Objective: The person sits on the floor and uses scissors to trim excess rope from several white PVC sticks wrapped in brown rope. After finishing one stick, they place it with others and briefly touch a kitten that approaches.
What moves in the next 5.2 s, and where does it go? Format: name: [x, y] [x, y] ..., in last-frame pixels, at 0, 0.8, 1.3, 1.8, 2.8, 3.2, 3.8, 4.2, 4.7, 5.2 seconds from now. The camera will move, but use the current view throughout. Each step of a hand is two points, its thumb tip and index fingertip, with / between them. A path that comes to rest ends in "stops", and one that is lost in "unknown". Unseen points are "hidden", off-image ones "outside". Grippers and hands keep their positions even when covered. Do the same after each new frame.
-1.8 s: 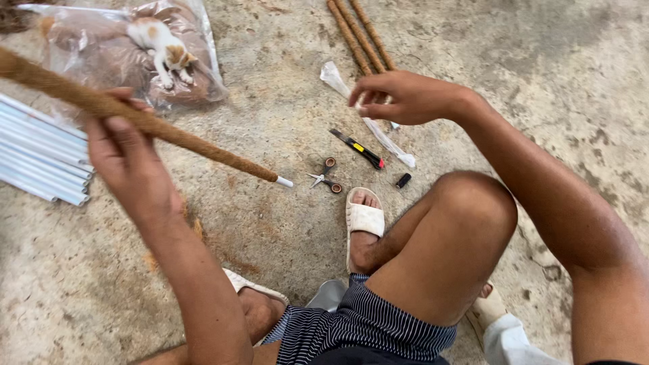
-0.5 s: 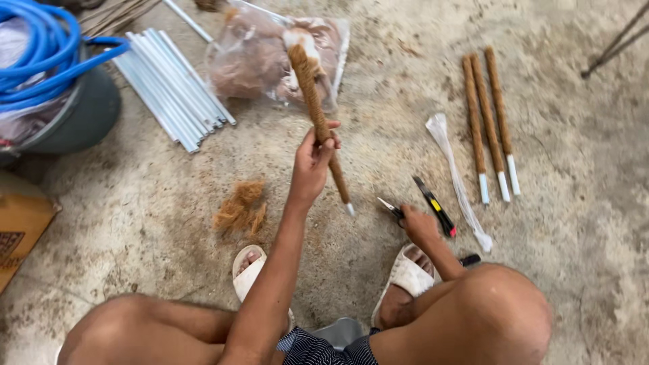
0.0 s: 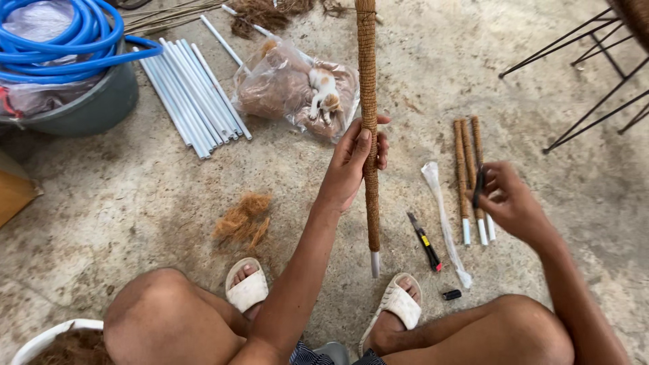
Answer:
rope-wrapped PVC stick: [369, 127] [392, 167] [397, 168] [395, 173] [394, 165] [398, 171] [391, 172] stops
black-handled scissors: [479, 188] [434, 152] [435, 155] [436, 152] [433, 170] [425, 171] [429, 182] [415, 187] stops
left hand: [368, 132]/[386, 125] [386, 146]/[410, 137] [393, 151]/[410, 145] [392, 152]/[410, 145] [388, 144]/[411, 137] [388, 143]/[416, 137] [382, 138]/[408, 130] [380, 137]/[407, 131] [383, 139]/[406, 134] [383, 139]/[397, 134]
right hand: [470, 198]/[477, 175] [435, 177]/[447, 143] [437, 174]/[445, 142] [439, 176]/[448, 144] [433, 190]/[439, 156] [433, 193]/[430, 159] [434, 206]/[433, 167] [426, 209]/[419, 175] [431, 204]/[421, 175] [428, 211]/[421, 175]

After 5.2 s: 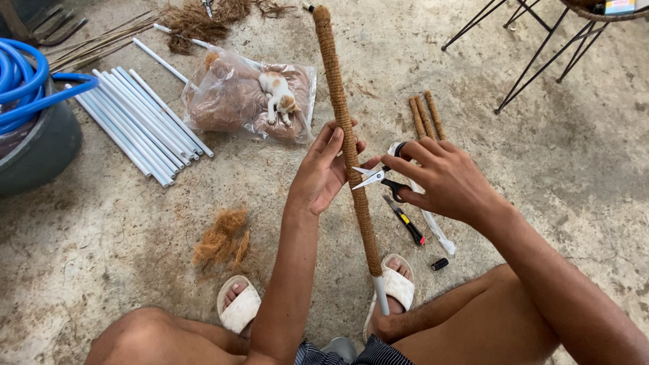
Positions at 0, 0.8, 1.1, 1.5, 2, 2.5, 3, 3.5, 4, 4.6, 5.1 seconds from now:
rope-wrapped PVC stick: [351, 159] [354, 164] [353, 164] [354, 163] [353, 162] [351, 160] [325, 155] [354, 91] [358, 95] [371, 133] [376, 131]
black-handled scissors: [383, 175] [383, 171] [386, 167] [387, 165] [385, 169] [385, 172] [373, 197] [388, 158] [424, 129] [400, 152] [397, 158]
left hand: [338, 132]/[351, 125] [340, 132]/[346, 127] [337, 131]/[346, 127] [338, 132]/[346, 127] [340, 133]/[344, 126] [339, 134]/[342, 126] [298, 123]/[311, 103] [364, 139]/[374, 133] [350, 134]/[361, 122] [358, 153]/[376, 140] [364, 164]/[370, 140]
right hand: [396, 193]/[382, 160] [397, 182]/[385, 157] [401, 183]/[390, 155] [402, 175]/[389, 155] [401, 182]/[387, 157] [398, 186]/[386, 158] [366, 211]/[365, 197] [375, 169]/[380, 151] [412, 149]/[420, 127] [406, 175]/[409, 142] [407, 172]/[403, 147]

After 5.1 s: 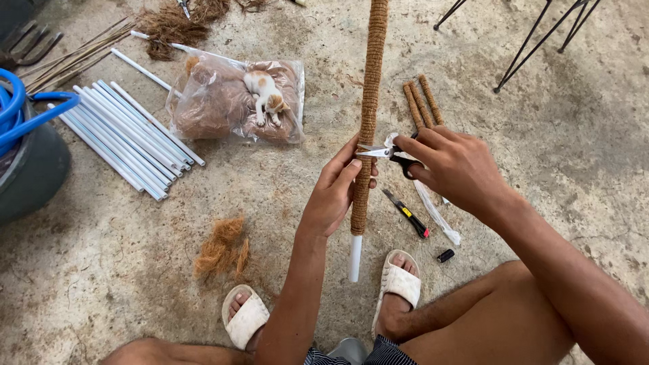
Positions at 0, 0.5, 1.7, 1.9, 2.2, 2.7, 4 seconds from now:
rope-wrapped PVC stick: [367, 127] [368, 132] [338, 136] [337, 136] [335, 136] [337, 136] [340, 134]
black-handled scissors: [391, 152] [392, 146] [378, 186] [378, 188] [378, 188] [379, 183] [386, 167]
left hand: [357, 162]/[362, 135] [362, 160]/[363, 131] [332, 147]/[340, 118] [330, 147]/[339, 119] [328, 147]/[338, 119] [331, 146]/[341, 118] [335, 147]/[343, 120]
right hand: [403, 166]/[397, 141] [409, 160]/[403, 135] [398, 202]/[376, 170] [395, 200]/[375, 173] [395, 201]/[375, 175] [397, 194]/[379, 169] [399, 182]/[386, 154]

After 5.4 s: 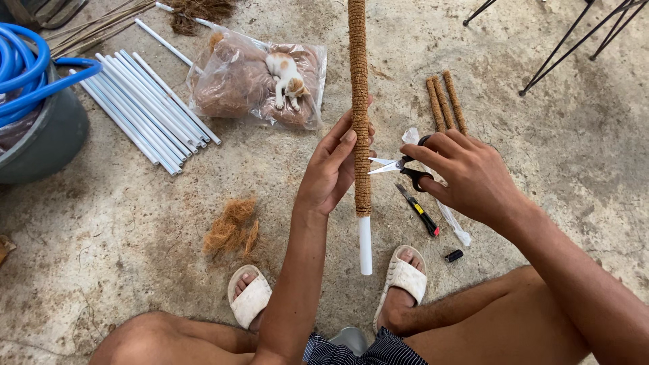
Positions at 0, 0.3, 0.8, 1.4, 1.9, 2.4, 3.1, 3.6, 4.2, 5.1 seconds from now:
rope-wrapped PVC stick: [361, 122] [362, 120] [361, 121] [360, 121] [355, 121] [354, 121] [353, 121] [350, 121] [337, 114] [342, 116]
black-handled scissors: [401, 165] [399, 166] [404, 163] [402, 176] [398, 175] [394, 176] [393, 174] [394, 176] [395, 195] [400, 179]
left hand: [354, 135]/[361, 105] [357, 135]/[363, 106] [355, 135]/[361, 106] [353, 134]/[361, 102] [351, 135]/[348, 105] [356, 135]/[345, 104] [367, 141]/[345, 104] [368, 142]/[344, 107] [353, 135]/[331, 102] [351, 136]/[343, 97]
right hand: [417, 181]/[404, 150] [416, 178]/[404, 151] [420, 177]/[407, 149] [418, 193]/[404, 160] [416, 191]/[401, 160] [414, 195]/[401, 161] [412, 189]/[398, 161] [416, 191]/[403, 162] [414, 216]/[392, 176] [417, 197]/[401, 164]

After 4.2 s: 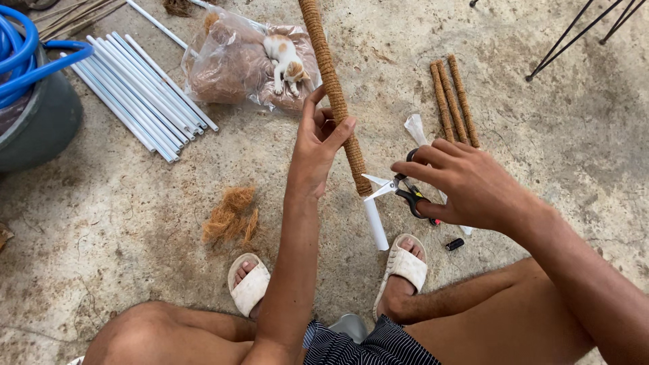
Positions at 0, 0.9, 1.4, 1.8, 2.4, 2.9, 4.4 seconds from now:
rope-wrapped PVC stick: [337, 101] [342, 104] [344, 105] [348, 108] stops
black-handled scissors: [396, 186] [401, 169] [397, 176] [395, 168] [402, 160] [401, 159] [394, 164]
left hand: [353, 123]/[331, 89] [351, 124]/[342, 84] [354, 126]/[345, 86] [358, 129]/[347, 86] [355, 127]/[341, 89] [355, 127]/[339, 88] [360, 130]/[344, 89]
right hand: [414, 207]/[393, 166] [418, 188]/[402, 154] [412, 186]/[398, 163] [413, 185]/[400, 153] [422, 177]/[410, 145] [419, 175]/[408, 144] [413, 179]/[401, 152]

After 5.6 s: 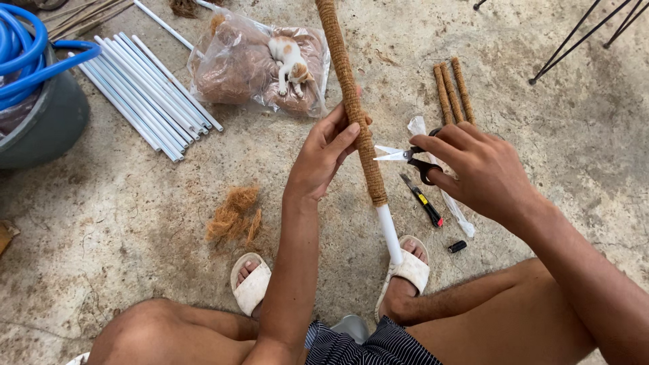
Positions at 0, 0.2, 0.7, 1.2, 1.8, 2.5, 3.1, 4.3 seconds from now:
rope-wrapped PVC stick: [354, 112] [356, 112] [372, 122] [373, 121] [394, 113] [415, 106] [407, 105] [423, 102]
black-handled scissors: [409, 155] [409, 156] [403, 160] [403, 161] [431, 126] [455, 93] [463, 90] [488, 71]
left hand: [359, 131]/[357, 98] [361, 136]/[364, 96] [373, 146]/[382, 105] [373, 151]/[384, 108] [381, 164]/[393, 116] [399, 149]/[407, 115] [395, 149]/[396, 113] [398, 160]/[400, 121]
right hand: [423, 173]/[413, 145] [426, 172]/[417, 144] [421, 173]/[408, 145] [420, 174]/[408, 146] [435, 150]/[442, 116] [463, 117]/[472, 86] [470, 110]/[480, 84] [499, 94]/[511, 72]

